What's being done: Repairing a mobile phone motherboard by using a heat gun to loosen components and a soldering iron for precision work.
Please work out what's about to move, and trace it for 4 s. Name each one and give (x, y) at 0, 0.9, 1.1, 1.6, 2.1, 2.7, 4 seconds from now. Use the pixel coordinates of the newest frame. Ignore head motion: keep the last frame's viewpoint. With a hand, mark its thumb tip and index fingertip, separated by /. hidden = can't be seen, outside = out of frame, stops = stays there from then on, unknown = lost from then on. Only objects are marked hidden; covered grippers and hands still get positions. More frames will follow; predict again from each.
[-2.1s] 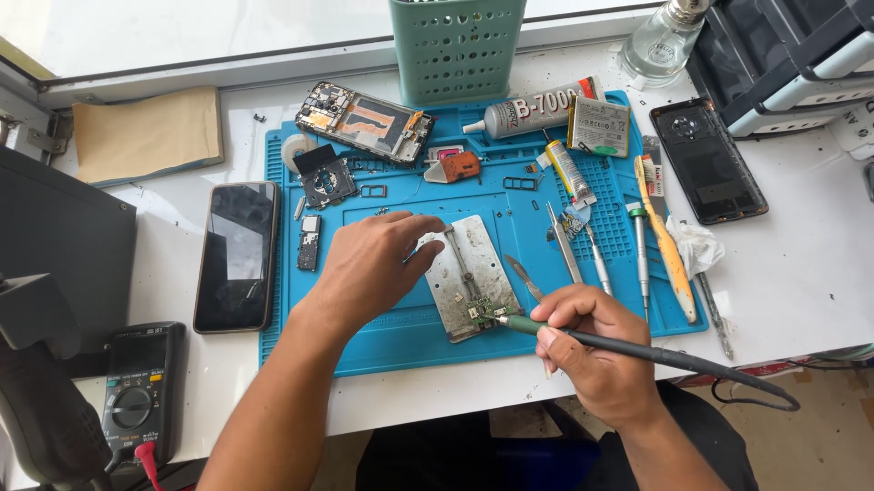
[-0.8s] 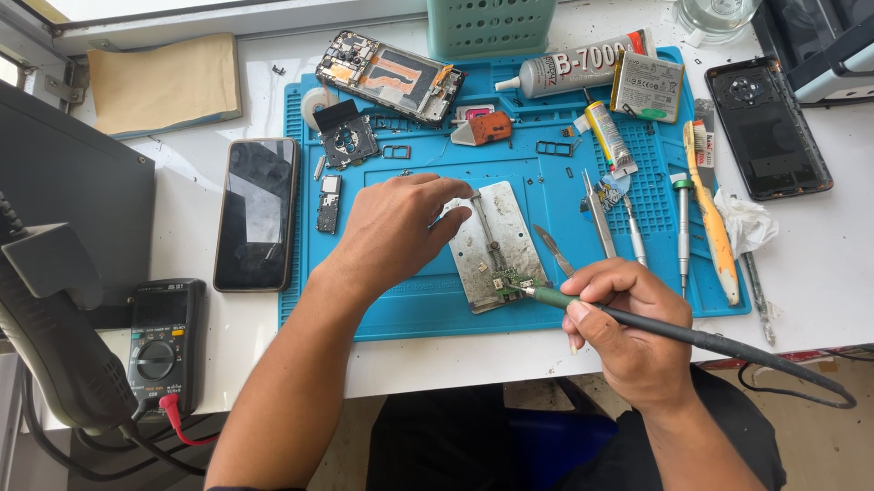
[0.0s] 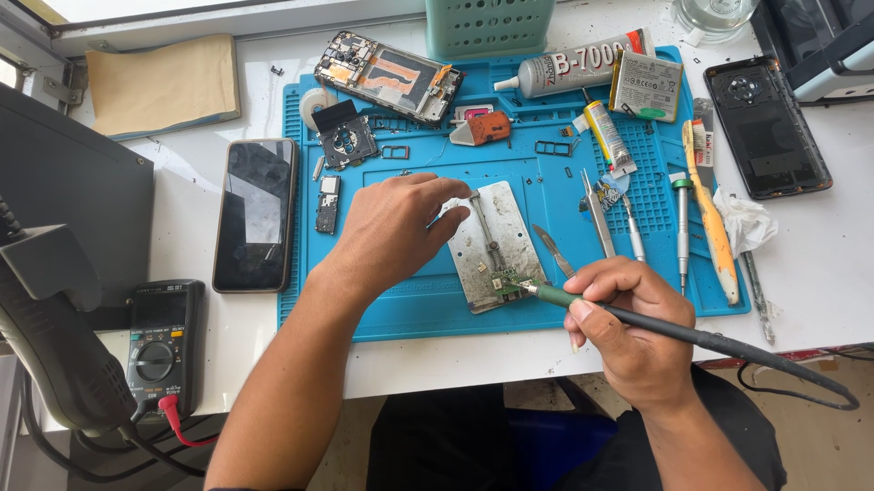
soldering iron with green and black handle: (632, 319) (628, 321) (629, 322) (630, 322) (627, 322) (629, 327) (636, 338)
left hand: (463, 210)/(468, 194) (463, 211)/(467, 194) (464, 211)/(467, 195) (464, 211)/(467, 194) (464, 211)/(467, 194) (464, 211)/(467, 194) (474, 232)/(489, 219)
right hand: (580, 304)/(586, 304) (576, 305)/(583, 304) (577, 306)/(582, 304) (579, 305)/(584, 305) (576, 306)/(582, 304) (575, 314)/(582, 311) (574, 331)/(573, 331)

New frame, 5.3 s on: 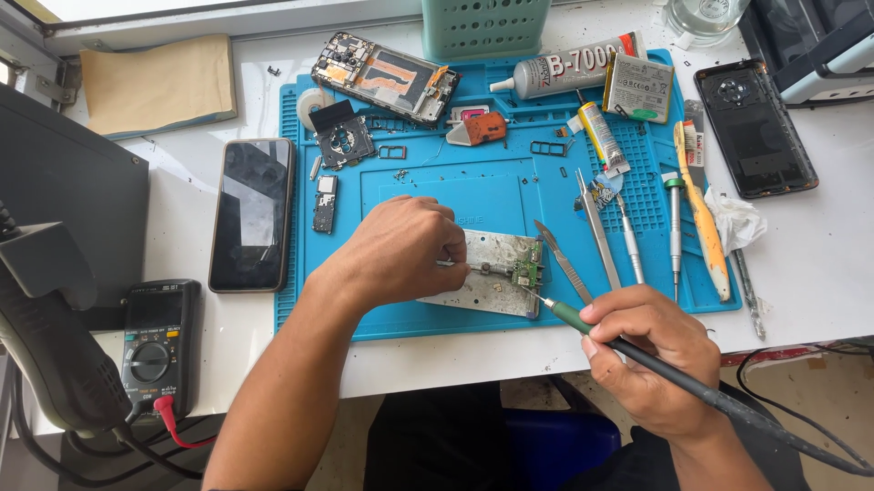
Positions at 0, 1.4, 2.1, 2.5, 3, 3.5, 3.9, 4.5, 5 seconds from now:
soldering iron with green and black handle: (635, 353) (647, 311) (657, 296) (660, 297) (664, 303) (654, 327) (636, 348) (611, 372) (623, 365)
right hand: (590, 342)/(594, 335) (591, 307)/(595, 300) (600, 295)/(604, 291) (601, 293)/(604, 289) (609, 299)/(612, 293) (597, 322)/(601, 316) (586, 337)/(590, 338) (576, 363)/(573, 359) (588, 359)/(581, 354)

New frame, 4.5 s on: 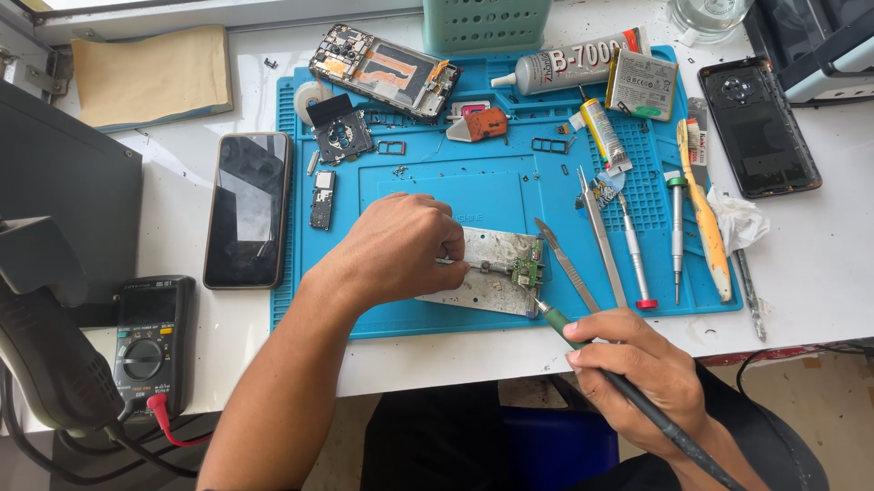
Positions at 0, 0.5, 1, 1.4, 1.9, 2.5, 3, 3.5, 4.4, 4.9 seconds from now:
soldering iron with green and black handle: (610, 374) (623, 367) (648, 343) (645, 348) (637, 349) (643, 347) (633, 344) stops
right hand: (575, 364)/(573, 360) (587, 360)/(581, 355) (596, 337)/(597, 330) (597, 345)/(595, 339) (586, 342)/(586, 340) stops

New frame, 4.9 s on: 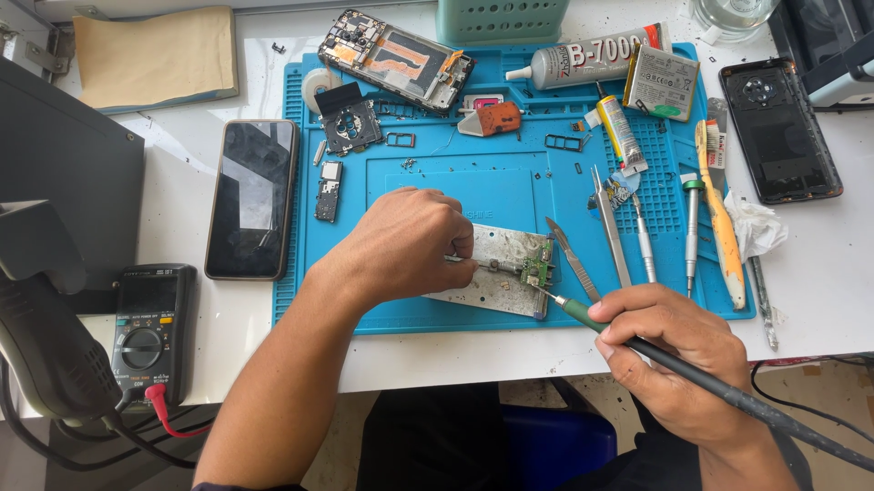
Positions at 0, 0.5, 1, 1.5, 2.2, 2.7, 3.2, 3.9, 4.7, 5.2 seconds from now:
right hand: (601, 343)/(602, 341) (607, 345)/(608, 343) (605, 344)/(608, 344) (593, 347)/(592, 346) (603, 348)/(601, 347) (598, 349)/(596, 348) (595, 350)/(593, 347) (604, 349)/(604, 347) (600, 349)/(599, 347) (624, 338)/(629, 326)

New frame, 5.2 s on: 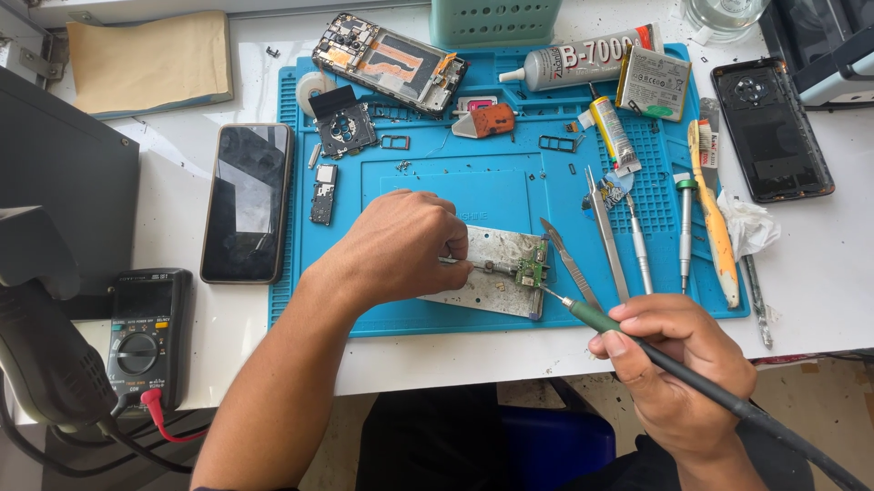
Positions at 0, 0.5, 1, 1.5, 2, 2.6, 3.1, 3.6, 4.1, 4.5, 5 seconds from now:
soldering iron with green and black handle: (650, 353) (642, 357) (611, 376) (581, 388) (587, 389) (598, 382) (606, 381) (614, 377) (626, 376) stops
right hand: (618, 338)/(624, 326) (607, 341)/(616, 323) (574, 356)/(597, 351) (550, 366)/(566, 364) (555, 365)/(571, 366) (566, 354)/(584, 356) (573, 348)/(588, 351) (577, 346)/(589, 346) (583, 343)/(594, 342) stops

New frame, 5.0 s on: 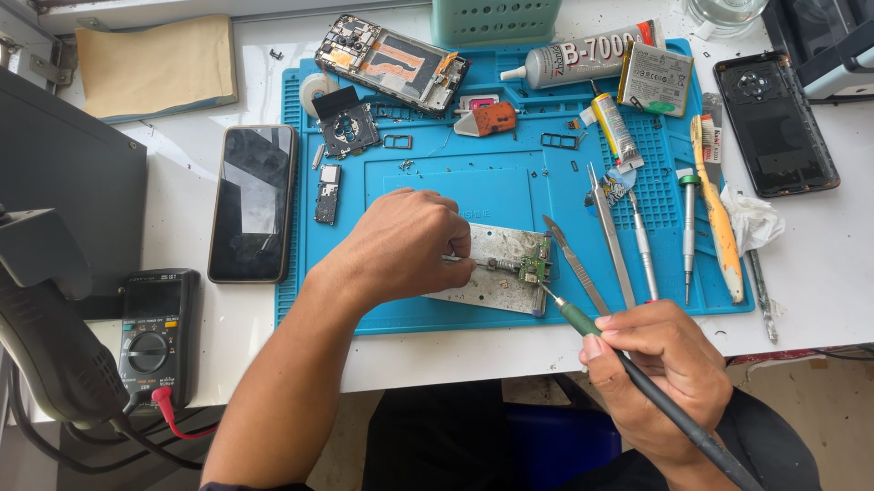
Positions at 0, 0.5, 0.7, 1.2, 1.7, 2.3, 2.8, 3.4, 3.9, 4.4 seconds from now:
soldering iron with green and black handle: (632, 371) (625, 372) (627, 373) (637, 370) (649, 368) (642, 363) (623, 369) (618, 369) stops
metal clamp holder with small green circuit board: (488, 266) (488, 265) (488, 266) (494, 275) (504, 291) stops
left hand: (464, 260)/(458, 261) (465, 261)/(457, 261) (464, 260)/(457, 262) (465, 271)/(452, 282) (476, 295)/(455, 299) (481, 298)/(460, 304) (488, 299)/(462, 303) (487, 299)/(458, 301) stops
right hand: (591, 342)/(604, 338) (586, 342)/(599, 341) (588, 343)/(601, 343) (597, 342)/(612, 338) (609, 347)/(623, 341) (600, 341)/(614, 335) (582, 334)/(596, 337) (585, 333)/(592, 347) (578, 338)/(582, 347) (584, 338)/(581, 347)

